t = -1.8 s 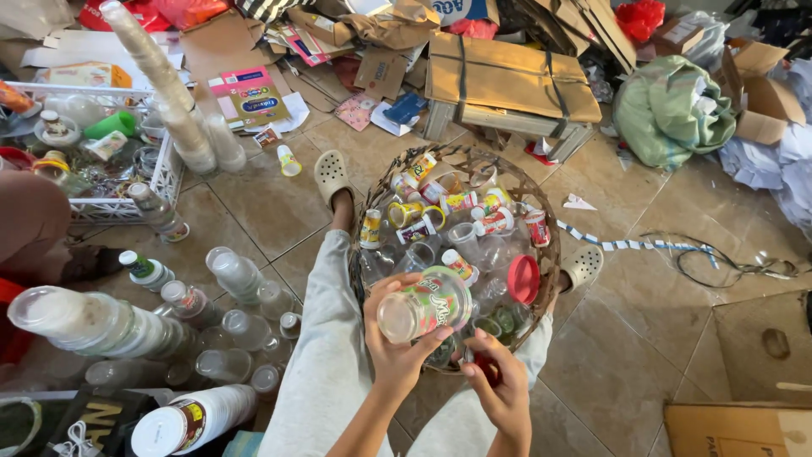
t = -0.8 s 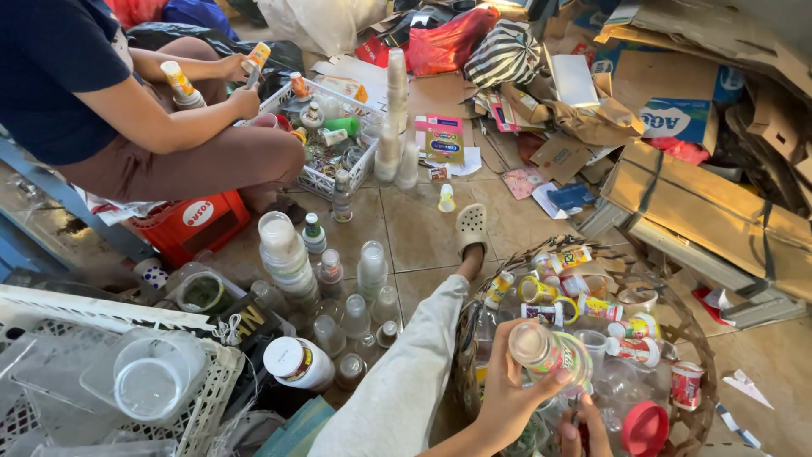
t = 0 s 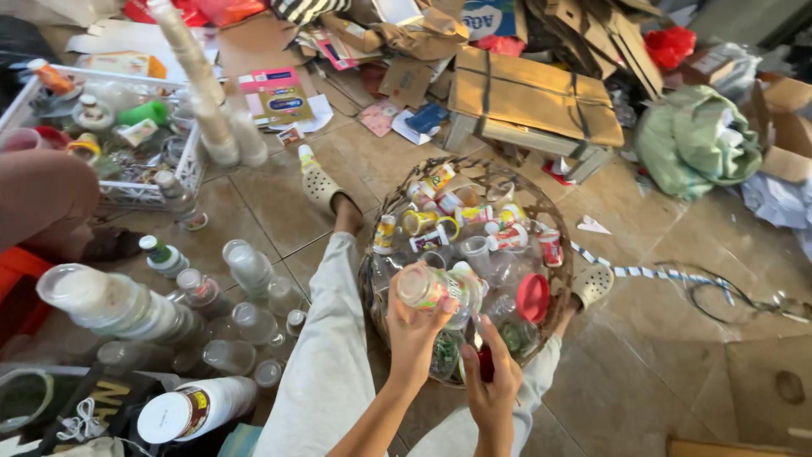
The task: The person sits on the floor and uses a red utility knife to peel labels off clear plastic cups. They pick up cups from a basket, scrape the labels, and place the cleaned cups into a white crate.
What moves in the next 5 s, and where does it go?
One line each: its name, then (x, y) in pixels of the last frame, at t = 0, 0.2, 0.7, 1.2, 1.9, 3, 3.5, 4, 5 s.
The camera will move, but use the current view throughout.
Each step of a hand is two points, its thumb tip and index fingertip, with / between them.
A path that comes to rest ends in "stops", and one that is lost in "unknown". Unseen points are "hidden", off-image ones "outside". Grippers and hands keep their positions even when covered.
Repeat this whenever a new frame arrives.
clear plastic cup with printed label: (431, 291) (439, 291) (460, 297) (456, 292) (453, 296) (447, 293) (456, 306) (446, 310) (438, 313)
red utility knife: (483, 355) (483, 359) (493, 363) (508, 369) (478, 363) (451, 363) (461, 358) (460, 361) (482, 369)
left hand: (453, 305)/(425, 266) (458, 306)/(431, 266) (476, 313)/(456, 270) (470, 309)/(452, 268) (468, 312)/(437, 277) (465, 302)/(451, 281) (462, 313)/(466, 312) (455, 317)/(457, 312) (443, 313)/(450, 310)
right hand: (464, 349)/(484, 325) (465, 347)/(480, 321) (478, 352)/(493, 324) (498, 356)/(505, 328) (495, 336)/(478, 314) (465, 344)/(465, 318) (454, 351)/(458, 331) (447, 354)/(445, 333) (495, 348)/(504, 322)

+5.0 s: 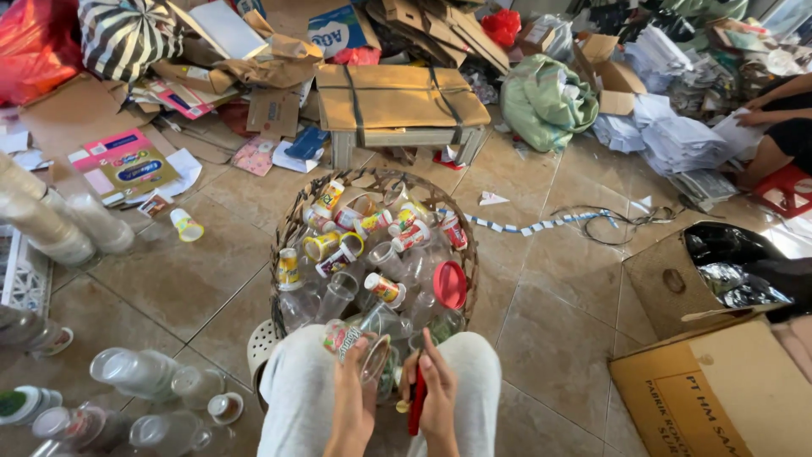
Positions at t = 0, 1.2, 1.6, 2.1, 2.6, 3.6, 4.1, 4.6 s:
clear plastic cup with printed label: (357, 348) (309, 338) (341, 337) (314, 336) (336, 334) (348, 352) (354, 353) (356, 358)
red utility knife: (417, 387) (359, 399) (366, 408) (384, 419) (399, 361) (401, 403) (415, 402) (409, 406)
woven basket of plastic cups: (376, 269) (375, 278) (374, 281) (372, 291) (360, 287) stops
left hand: (361, 346)/(369, 339) (299, 334)/(315, 321) (333, 332)/(343, 321) (305, 330)/(320, 320) (321, 330)/(333, 314) (332, 335)/(340, 314) (339, 333)/(349, 316) (339, 333)/(350, 321)
right hand: (423, 360)/(425, 330) (355, 425)/(353, 383) (357, 423)/(359, 396) (377, 440)/(370, 417) (384, 361)/(392, 335) (382, 405)/(378, 383) (395, 404)/(392, 383) (388, 408)/(384, 392)

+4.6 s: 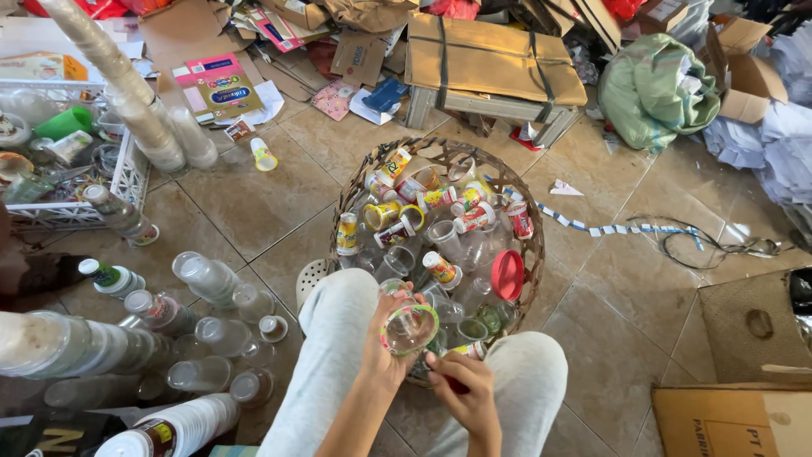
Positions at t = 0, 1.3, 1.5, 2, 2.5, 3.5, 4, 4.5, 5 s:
clear plastic cup with printed label: (407, 322) (414, 328) (414, 328) (423, 318) (427, 320) (424, 324) (416, 323) (411, 317) (418, 321)
red utility knife: (452, 381) (454, 374) (489, 363) (444, 375) (445, 376) (455, 377) (445, 374) (442, 359) (456, 359)
left hand: (395, 295)/(406, 285) (406, 303)/(411, 295) (409, 304)/(415, 297) (435, 316)/(427, 303) (440, 324)/(432, 313) (447, 334)/(441, 319) (435, 327)/(428, 313) (431, 321)/(424, 307) (442, 327)/(434, 311)
right hand: (430, 377)/(429, 361) (434, 368)/(432, 360) (475, 352)/(479, 337) (425, 364)/(428, 355) (425, 370)/(427, 361) (439, 372)/(441, 360) (428, 367)/(430, 355) (432, 352)/(434, 335) (448, 349)/(447, 339)

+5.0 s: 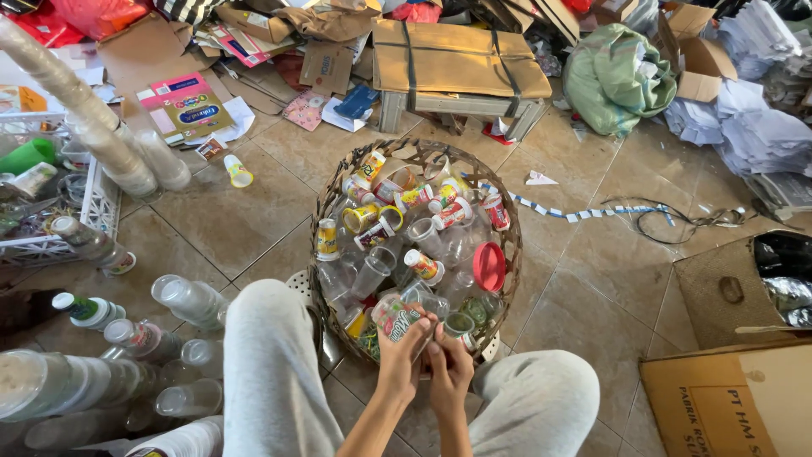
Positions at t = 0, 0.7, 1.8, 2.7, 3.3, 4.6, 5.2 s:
left hand: (426, 324)/(417, 309) (427, 325)/(420, 311) (417, 319)/(419, 306) (418, 325)/(418, 315) (426, 324)/(423, 310) (423, 322)/(414, 299) (417, 321)/(407, 292)
right hand: (434, 346)/(433, 336) (438, 341)/(433, 333) (422, 358)/(423, 344) (425, 351)/(425, 337) (427, 356)/(428, 341) (424, 356)/(422, 344) (425, 346)/(424, 334)

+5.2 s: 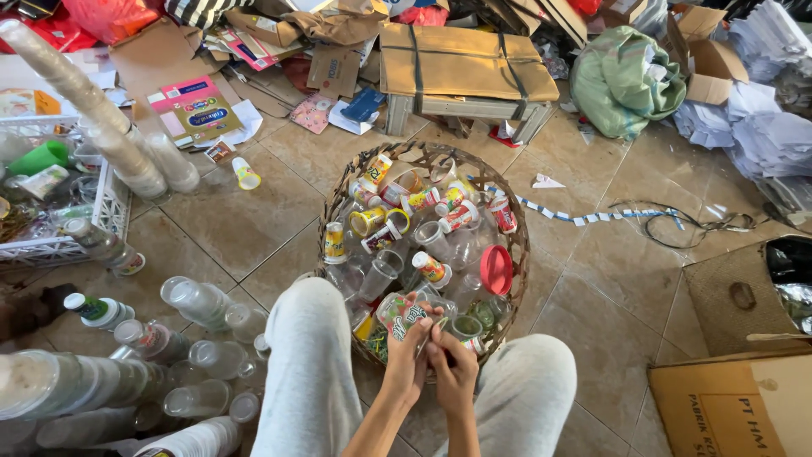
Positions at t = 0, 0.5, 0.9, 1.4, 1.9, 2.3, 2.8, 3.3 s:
clear plastic cup with printed label: (409, 320) (406, 319) (414, 321) (392, 318) (383, 300) (386, 309) (394, 312) (400, 317)
red utility knife: (445, 354) (444, 360) (443, 361) (425, 369) (444, 370) (439, 357) (438, 367) (449, 370)
left hand: (424, 323)/(414, 294) (422, 322)/(414, 294) (420, 323)/(411, 295) (408, 321)/(399, 299) (387, 309)/(389, 285) (389, 316)/(379, 279) (398, 309)/(387, 281) (402, 306)/(406, 303)
right hand: (432, 348)/(432, 335) (426, 356)/(427, 341) (426, 355)/(426, 339) (407, 360)/(409, 350) (429, 367)/(432, 345) (420, 351)/(426, 333) (417, 362)/(422, 343) (425, 355)/(429, 339)

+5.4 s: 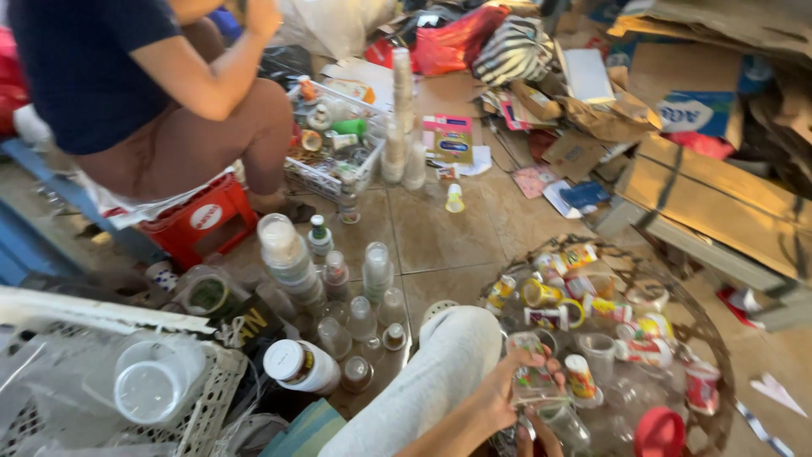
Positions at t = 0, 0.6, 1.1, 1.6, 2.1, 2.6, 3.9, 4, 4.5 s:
clear plastic cup with printed label: (535, 371) (538, 361) (536, 367) (537, 370) (539, 369) (540, 376) (510, 340) stops
red utility knife: (530, 432) (540, 436) (547, 438) (551, 439) (555, 442) (566, 450) (558, 429) (558, 430) (570, 447)
left hand: (540, 361)/(547, 352) (540, 349)/(544, 341) (537, 345)/(540, 341) (542, 347)/(543, 346) (543, 348)/(546, 352) (546, 352)/(547, 357) (504, 319)/(508, 318) stops
right hand: (525, 433)/(530, 419) (525, 419)/(537, 403) (531, 419)/(544, 404) (534, 416)/(547, 404) (537, 417)/(548, 404) (551, 420)/(562, 409) (552, 419)/(556, 396) (554, 421)/(558, 398) (561, 428)/(563, 414)

